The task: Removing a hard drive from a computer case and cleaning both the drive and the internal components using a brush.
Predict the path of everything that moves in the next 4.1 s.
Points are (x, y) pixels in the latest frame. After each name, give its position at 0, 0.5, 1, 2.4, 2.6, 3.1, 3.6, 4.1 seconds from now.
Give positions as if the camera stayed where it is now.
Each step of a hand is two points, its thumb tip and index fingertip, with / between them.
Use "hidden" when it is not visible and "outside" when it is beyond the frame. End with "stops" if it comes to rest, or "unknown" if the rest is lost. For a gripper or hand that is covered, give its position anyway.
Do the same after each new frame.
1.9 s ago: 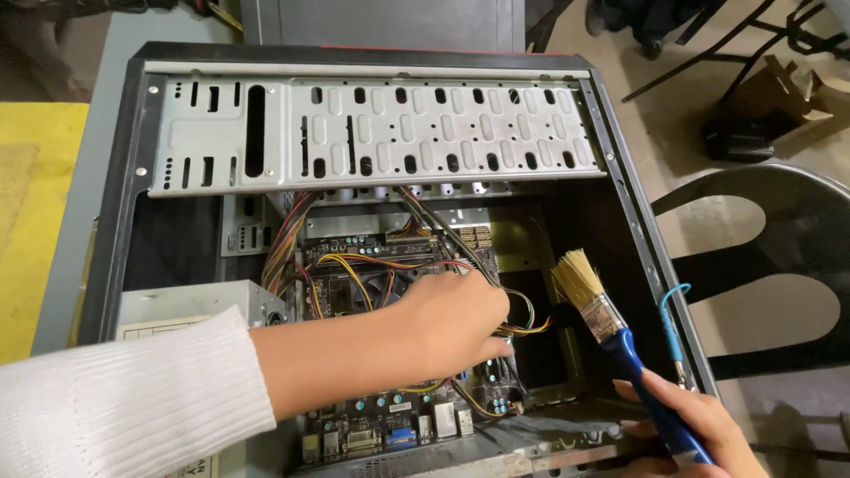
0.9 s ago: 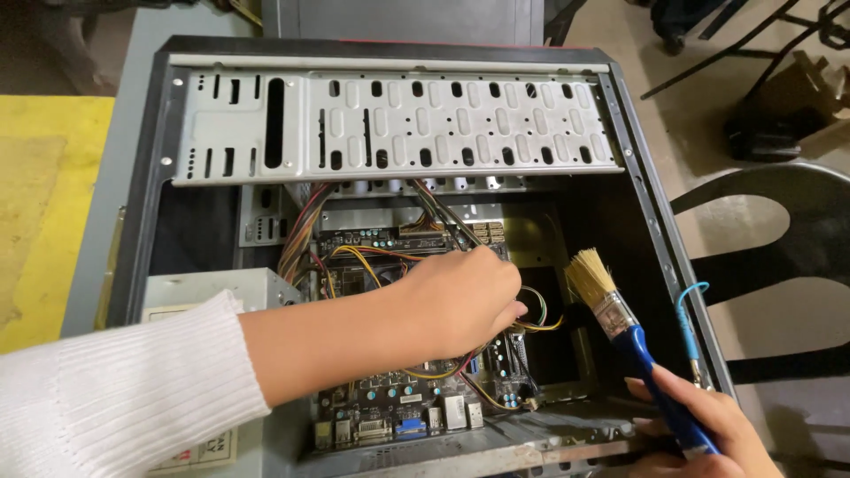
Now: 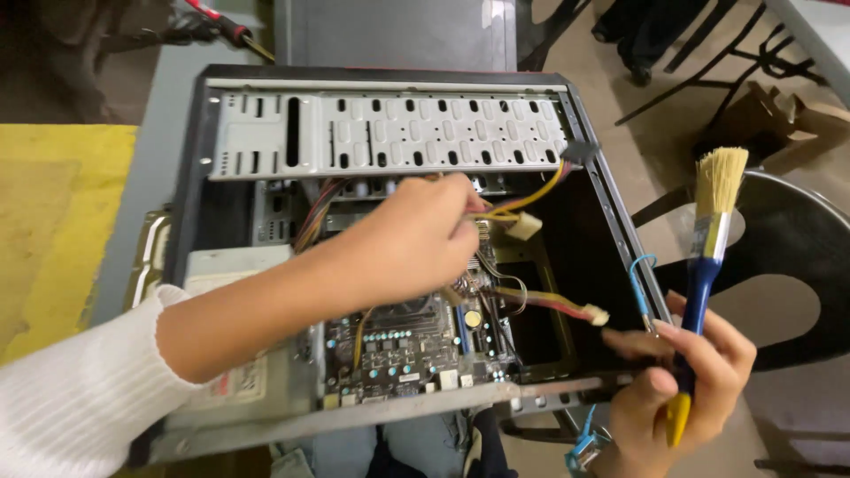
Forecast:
paintbrush with blue and yellow handle: (703, 279) (596, 297) (473, 251) (452, 120) (459, 116) (460, 120) (471, 130) (471, 130)
bundle of multicolored power cables: (475, 232) (378, 288) (343, 300) (311, 179) (333, 205) (306, 245) stops
left hand: (461, 224)/(477, 221) (350, 274)/(373, 237) (327, 266)/(360, 213) (320, 194)/(306, 142) (327, 219)/(331, 179) (294, 259)/(305, 241) (284, 260)/(297, 249) (276, 270)/(288, 253)
right hand: (663, 379)/(670, 335) (542, 432)/(600, 361) (440, 334)/(439, 302) (479, 206)/(461, 160) (482, 215)/(471, 159) (472, 197)/(459, 140) (439, 240)/(462, 246) (418, 235)/(430, 229)

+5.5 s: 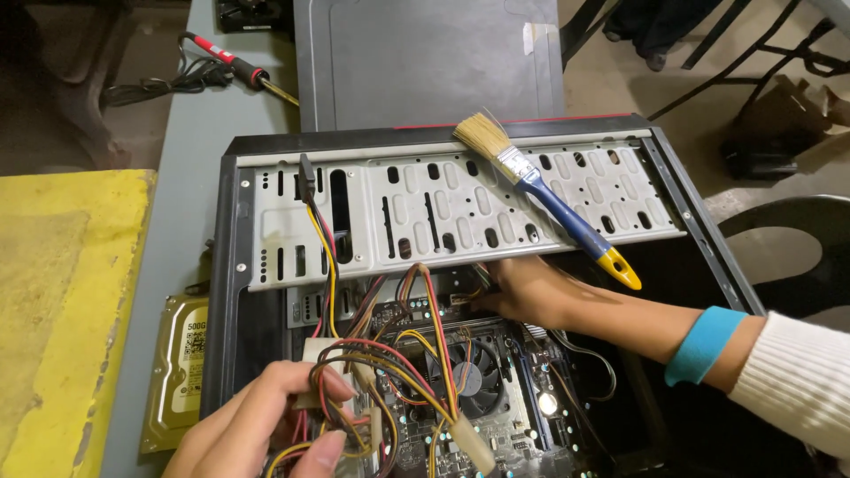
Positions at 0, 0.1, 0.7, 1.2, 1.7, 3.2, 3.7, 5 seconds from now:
bundle of multicolored power cables: (372, 378) (371, 378) (367, 378) (367, 375) (364, 384) (354, 393) stops
right hand: (474, 309)/(497, 296) (477, 310)/(500, 295) (476, 310)/(503, 295) (479, 315)/(501, 305) (501, 303)/(489, 287) (411, 399)/(415, 393) (405, 381)/(417, 390) (410, 363)/(422, 376)

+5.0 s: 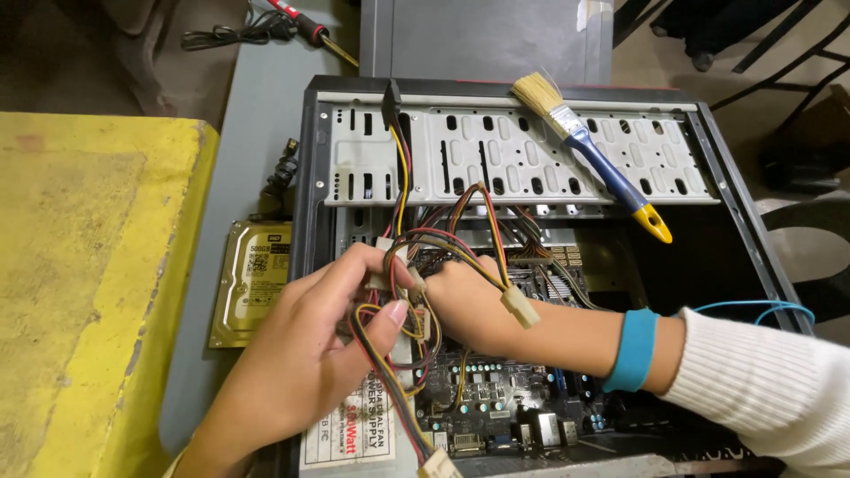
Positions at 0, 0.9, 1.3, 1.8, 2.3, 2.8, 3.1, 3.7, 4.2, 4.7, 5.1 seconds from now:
right hand: (440, 300)/(450, 313) (439, 288)/(441, 282) (474, 302)/(486, 290) (454, 419)/(450, 395) (431, 393)/(451, 400) (437, 399)/(456, 407) (437, 399)/(462, 412) (437, 400)/(456, 409) (431, 399)/(450, 406) (441, 401)/(446, 408) (444, 402)/(450, 408)

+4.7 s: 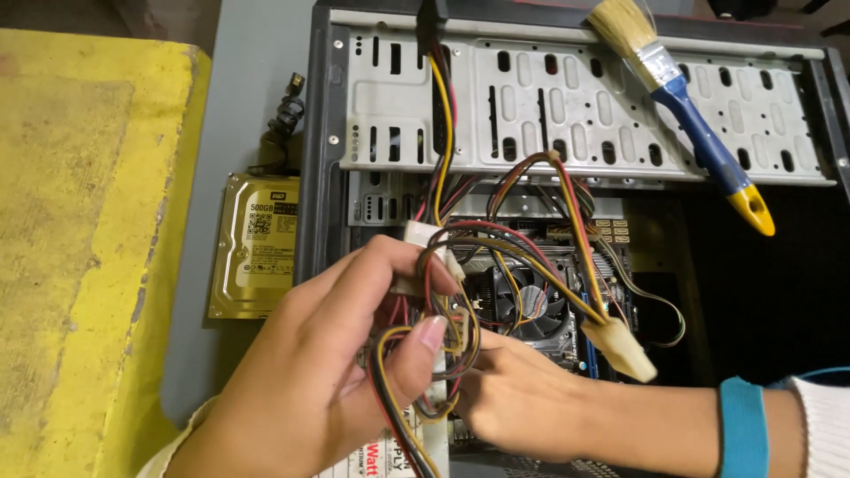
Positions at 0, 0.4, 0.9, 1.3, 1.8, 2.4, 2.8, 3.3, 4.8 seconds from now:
bundle of multicolored power cables: (456, 275) (451, 272) (447, 271) (452, 270) (437, 268) (434, 249) (444, 241) (472, 227) (583, 258)
left hand: (438, 329)/(446, 295) (433, 324)/(440, 293) (439, 322)/(440, 293) (438, 323)/(442, 293) (436, 321)/(435, 293) (439, 320)/(443, 297) (438, 348)/(439, 307) (523, 327)/(503, 258) (635, 396)/(605, 333)
right hand: (464, 391)/(469, 398) (468, 392)/(475, 400) (455, 388)/(473, 395) (465, 389)/(470, 395) (462, 402)/(487, 409) (493, 446)/(499, 413) (610, 368)/(614, 347) (650, 342)/(646, 330) outside

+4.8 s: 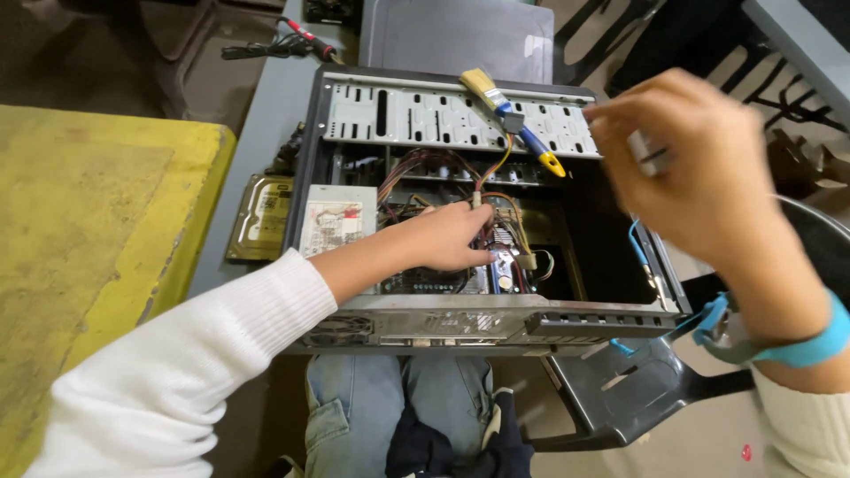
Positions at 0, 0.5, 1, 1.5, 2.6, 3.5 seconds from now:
bundle of multicolored power cables: (481, 212) (447, 233) (463, 229) stops
screwdriver with red and black handle: hidden (272, 322) (272, 322) (272, 322) (278, 300) (562, 402)
left hand: (496, 258)/(482, 233) (411, 203)/(409, 171) (262, 348)/(248, 307) (236, 341)/(226, 315) (277, 297)/(287, 289) (348, 361)/(357, 350)
right hand: (601, 127)/(590, 121) (459, 214)/(459, 201) (514, 124)/(534, 88) (507, 144)/(531, 103) (492, 312)/(491, 286) (580, 376)/(541, 392)

